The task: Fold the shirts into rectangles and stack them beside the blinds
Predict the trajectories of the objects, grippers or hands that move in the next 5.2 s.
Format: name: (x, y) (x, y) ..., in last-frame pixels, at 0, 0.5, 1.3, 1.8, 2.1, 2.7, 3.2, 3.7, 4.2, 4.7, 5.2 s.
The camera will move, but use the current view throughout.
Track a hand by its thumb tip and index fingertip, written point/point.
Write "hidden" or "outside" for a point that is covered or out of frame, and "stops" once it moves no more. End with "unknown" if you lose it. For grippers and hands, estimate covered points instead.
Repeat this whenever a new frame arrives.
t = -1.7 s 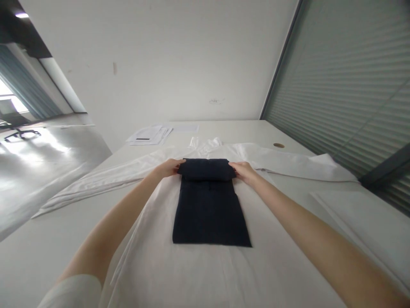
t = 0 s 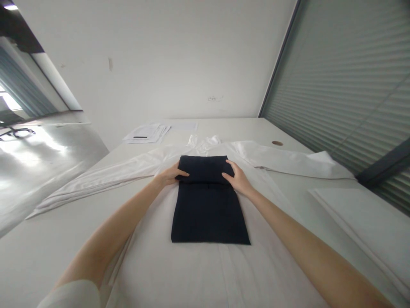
navy shirt: (208, 197) (209, 197) (208, 198) (209, 197) (209, 198) (208, 200) (208, 200) (208, 199) (208, 192) (208, 214) (210, 214)
left hand: (191, 177)/(191, 161) (193, 174)/(192, 168) (187, 181)/(194, 180) (197, 181)/(193, 180) (206, 170)/(205, 161) (207, 176)/(205, 162) (190, 164)/(186, 159) (187, 160)/(184, 156) (183, 158)/(182, 152) (168, 218)/(174, 222) (184, 240)/(190, 234)
right hand: (223, 172)/(224, 161) (224, 174)/(221, 168) (222, 180)/(220, 181) (219, 182)/(221, 184) (218, 183)/(221, 186) (203, 165)/(204, 159) (218, 164)/(222, 159) (222, 163)/(226, 160) (227, 158)/(228, 152) (249, 223)/(246, 223) (240, 240)/(231, 233)

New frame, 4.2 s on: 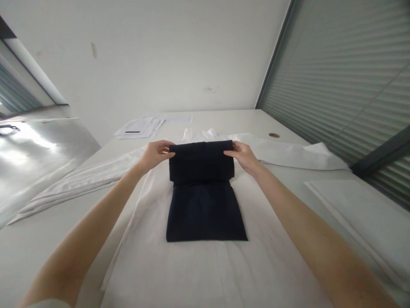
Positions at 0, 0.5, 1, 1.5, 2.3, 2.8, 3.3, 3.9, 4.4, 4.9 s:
navy shirt: (204, 188) (205, 211) (206, 211) (205, 212) (205, 211) (207, 212) (217, 214) (218, 218) (315, 200) (393, 226)
left hand: (177, 154)/(176, 147) (162, 218)/(168, 222) (180, 240)/(186, 233) (194, 242)/(196, 235) (207, 222)/(206, 193) (216, 242)/(217, 232) (213, 243)/(221, 238) (215, 262)/(221, 263) (208, 259)/(221, 266) (211, 253)/(224, 262)
right hand: (223, 153)/(224, 146) (246, 220)/(243, 220) (237, 237)/(228, 231) (234, 241)/(229, 238) (200, 220)/(199, 192) (210, 192)/(208, 183) (213, 190)/(214, 186) (203, 194)/(209, 188) (313, 170)/(318, 172) (399, 190)/(387, 201)

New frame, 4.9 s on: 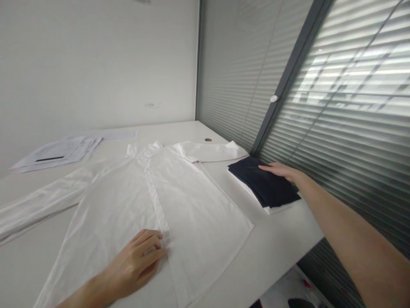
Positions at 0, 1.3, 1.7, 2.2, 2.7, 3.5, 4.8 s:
navy shirt: (263, 181) (266, 173) (265, 176) (264, 176) (268, 177) (254, 173) (254, 173)
left hand: (156, 252)/(169, 253) (159, 253)/(170, 252) (160, 253)/(171, 252) (159, 253)/(171, 251) (160, 253)/(170, 252) (162, 252)/(172, 251) (147, 223)/(152, 216)
right hand: (259, 161)/(259, 169) (262, 177)/(253, 164) (257, 180)/(255, 169) (272, 192)/(262, 179) (240, 176)/(242, 170) (264, 192)/(259, 180) (168, 174)/(170, 166)

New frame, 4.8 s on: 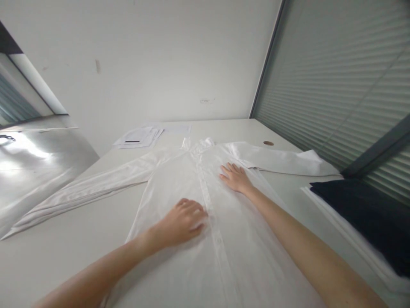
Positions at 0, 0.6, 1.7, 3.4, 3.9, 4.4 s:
left hand: (200, 222)/(205, 216) (158, 166)/(152, 163) (158, 166)/(158, 162) unknown
right hand: (220, 175)/(221, 166) (219, 174)/(221, 166) (230, 178)/(235, 170) (271, 245)/(261, 218) stops

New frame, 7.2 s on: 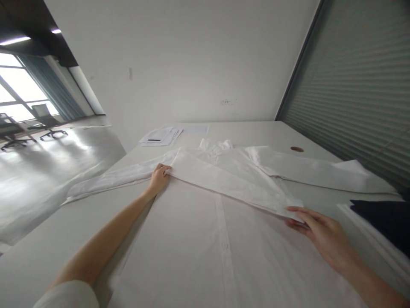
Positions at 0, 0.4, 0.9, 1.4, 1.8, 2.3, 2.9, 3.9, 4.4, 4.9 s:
left hand: (166, 175)/(172, 169) (167, 176)/(173, 169) (172, 165)/(174, 164) (184, 153)/(181, 153) (183, 152)/(180, 152) (173, 163)/(167, 171) (173, 170)/(167, 173) (192, 161)/(191, 155) (182, 150)/(181, 152) (182, 150)/(180, 152)

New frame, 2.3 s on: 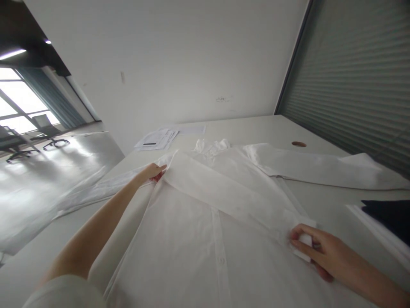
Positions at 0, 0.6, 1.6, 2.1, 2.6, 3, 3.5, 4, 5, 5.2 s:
left hand: (167, 167)/(162, 176) (167, 175)/(161, 179) (188, 164)/(187, 158) (178, 153)/(176, 155) (177, 153)/(176, 155) (177, 154)/(176, 155) (180, 152)/(177, 156) (179, 153)/(177, 157) (221, 193)/(228, 181) (208, 185)/(210, 171)
right hand: (285, 238)/(292, 246) (286, 238)/(293, 247) (286, 249)/(290, 257) (284, 244)/(291, 259) (282, 247)/(293, 260) (294, 257)/(316, 273) (216, 197)/(222, 182) (225, 213)/(229, 187) unknown

